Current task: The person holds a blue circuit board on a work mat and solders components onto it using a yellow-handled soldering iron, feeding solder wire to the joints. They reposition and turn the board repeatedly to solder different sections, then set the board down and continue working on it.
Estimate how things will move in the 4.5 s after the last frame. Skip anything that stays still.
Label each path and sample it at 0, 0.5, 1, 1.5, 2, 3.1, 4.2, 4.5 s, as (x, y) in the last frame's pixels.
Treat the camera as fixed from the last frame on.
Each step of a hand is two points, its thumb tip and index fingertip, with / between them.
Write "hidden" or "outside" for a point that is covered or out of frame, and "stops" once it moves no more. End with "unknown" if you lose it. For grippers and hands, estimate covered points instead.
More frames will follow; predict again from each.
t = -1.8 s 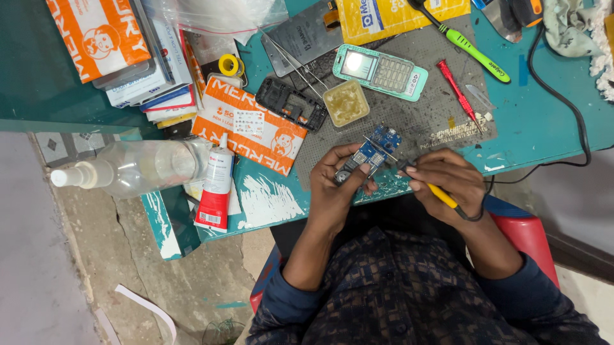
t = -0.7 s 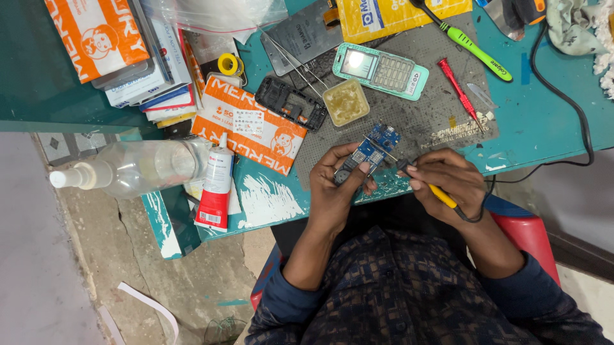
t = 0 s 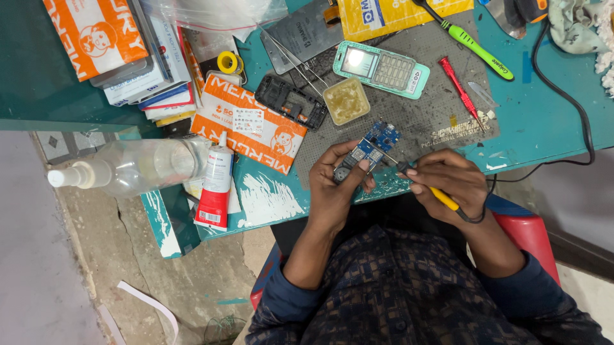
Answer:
yellow-handled soldering iron: (420, 179) (422, 179) (423, 179) (420, 174) (424, 178) (429, 173) (430, 159) (428, 159)
right hand: (410, 179)/(411, 170) (409, 182)/(414, 172) (415, 178)/(416, 169) (411, 178)/(415, 166) (418, 176)/(422, 167) (424, 169)/(422, 162) (422, 156)/(419, 148) (422, 157)/(419, 149)

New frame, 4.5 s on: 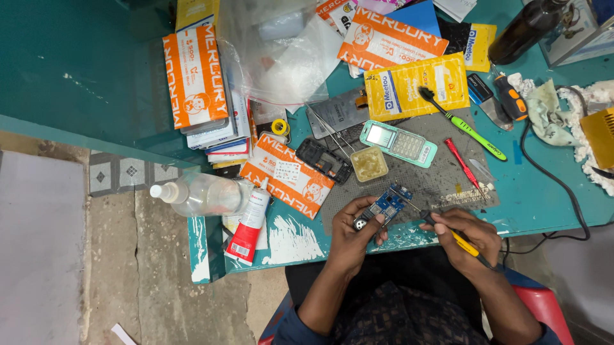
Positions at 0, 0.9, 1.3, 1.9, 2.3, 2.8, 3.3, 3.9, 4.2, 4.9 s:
yellow-handled soldering iron: (441, 226) (427, 233) (427, 232) (427, 231) (428, 226) stops
right hand: (436, 224)/(433, 216) (423, 233)/(423, 221) (423, 232)/(423, 220) (425, 230)/(424, 221) stops

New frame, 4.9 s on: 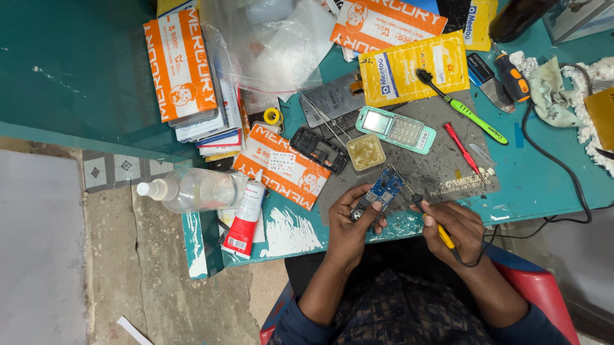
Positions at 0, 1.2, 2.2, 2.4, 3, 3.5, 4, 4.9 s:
blue circuit board: (378, 195) (384, 201) (383, 202) (383, 203) (379, 200) (380, 201) (388, 213) (379, 205)
yellow-handled soldering iron: (427, 213) (429, 229) (430, 227) (429, 227) (432, 230) (436, 227) (447, 186) (459, 205)
left hand: (380, 202)/(376, 187) (384, 211)/(381, 194) (383, 212)/(380, 195) (382, 212)/(379, 195) (379, 209)/(374, 194) (379, 211)/(376, 196) (384, 222)/(383, 206) (377, 213)/(374, 196)
right hand: (425, 214)/(425, 205) (426, 227)/(423, 222) (427, 225)/(426, 217) (426, 227)/(425, 219) (431, 231)/(430, 222) (434, 224)/(432, 208) (413, 198)/(427, 176) (458, 222)/(446, 192)

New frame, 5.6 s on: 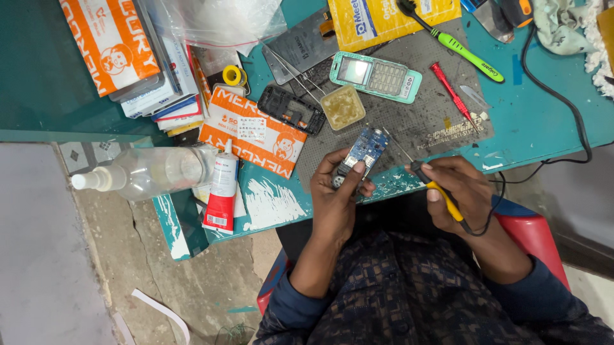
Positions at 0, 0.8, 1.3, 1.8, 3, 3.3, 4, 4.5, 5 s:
yellow-handled soldering iron: (429, 182) (414, 178) (415, 176) (411, 174) (403, 178) (412, 180) (399, 190) stops
left hand: (362, 165)/(356, 152) (364, 156)/(360, 144) (367, 154)/(362, 143) (366, 155)/(361, 144) (360, 166)/(355, 155) (356, 162)/(355, 150) (362, 174)/(360, 146) (355, 170)/(353, 137) (351, 172)/(334, 133)
right hand: (428, 182)/(426, 162) (415, 180)/(404, 166) (412, 177)/(405, 162) (410, 176)/(405, 161) (403, 180)/(394, 164) (406, 184)/(402, 166) (401, 193)/(391, 181) (401, 196)/(390, 186) (400, 197)/(388, 188)

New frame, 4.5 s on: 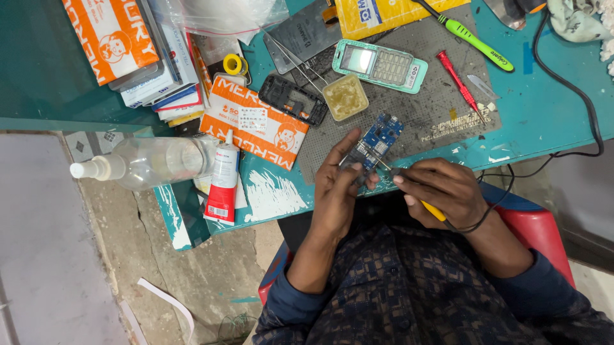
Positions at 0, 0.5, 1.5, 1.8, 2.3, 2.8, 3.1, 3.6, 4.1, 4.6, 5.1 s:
yellow-handled soldering iron: (406, 185) (403, 186) (408, 184) (415, 183) (418, 183) (414, 185) (417, 181) (415, 181) (427, 180) (514, 148) (384, 185)
left hand: (358, 164)/(357, 130) (354, 165)/(338, 126) (352, 167)/(332, 127) (351, 164)/(333, 125) (348, 164)/(330, 129) (348, 166)/(329, 129) (348, 165)/(329, 128) (349, 165)/(328, 128) (351, 168)/(337, 133) (361, 147)/(344, 121) (399, 193)/(400, 195)
right hand: (405, 190)/(394, 180) (404, 191)/(392, 182) (411, 187)/(399, 172) (419, 185)/(410, 172) (418, 181)/(409, 170) (413, 188)/(405, 178) (419, 185)/(410, 169) (419, 185)/(409, 172) (437, 186)/(431, 168) (531, 159)/(511, 156) (385, 203)/(402, 190)

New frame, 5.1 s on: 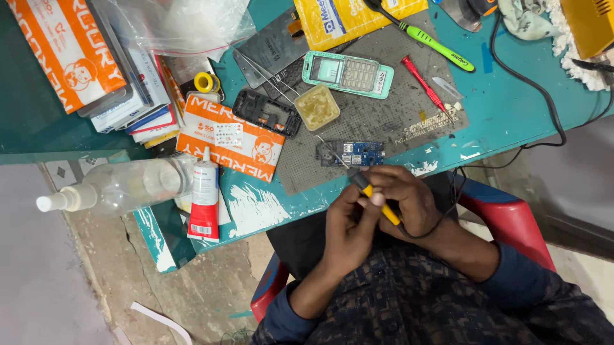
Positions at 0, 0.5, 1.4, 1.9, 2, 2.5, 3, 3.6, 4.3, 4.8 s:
yellow-handled soldering iron: (366, 188) (310, 174) (328, 165) (329, 170) (330, 170) (332, 171) (330, 173) (322, 176) (328, 177) (329, 177)
small metal blade: (446, 87) (446, 87) (463, 53) (327, 101) (318, 93) (312, 95) (340, 86) (396, 151) stops
left hand: (381, 195)/(383, 197) (314, 178)/(333, 182) (335, 168)/(350, 173) (335, 174)/(350, 177) (336, 174)/(352, 177) (339, 176)/(354, 179) (335, 176)/(351, 180) (327, 180)/(344, 185) (335, 181)/(350, 184) (335, 180)/(350, 185)
right hand: (369, 205)/(383, 191) (460, 108)/(466, 105) (461, 77)/(461, 70) (344, 109)/(339, 98) (335, 102)/(332, 90) (325, 100)/(323, 86) (362, 97)/(360, 88) (413, 166)/(415, 161) stops

